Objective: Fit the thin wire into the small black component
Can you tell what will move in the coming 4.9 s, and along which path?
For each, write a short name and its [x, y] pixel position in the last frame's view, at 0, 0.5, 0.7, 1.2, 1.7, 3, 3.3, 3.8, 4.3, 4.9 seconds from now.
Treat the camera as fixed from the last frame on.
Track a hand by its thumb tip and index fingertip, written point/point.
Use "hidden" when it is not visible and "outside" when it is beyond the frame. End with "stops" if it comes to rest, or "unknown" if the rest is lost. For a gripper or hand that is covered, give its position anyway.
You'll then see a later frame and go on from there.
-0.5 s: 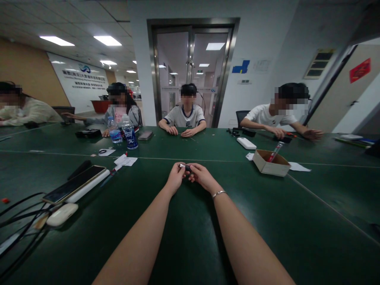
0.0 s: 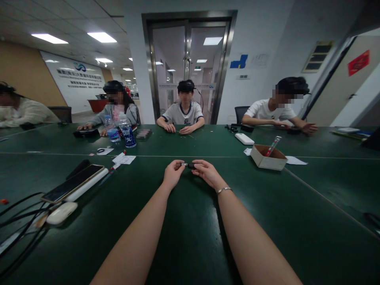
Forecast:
left hand: [184, 167]/[184, 163] [185, 167]/[186, 163] [184, 167]/[185, 164] [185, 167]/[185, 168] [185, 166]/[184, 171] [184, 167]/[183, 162] [185, 169]/[184, 161] stops

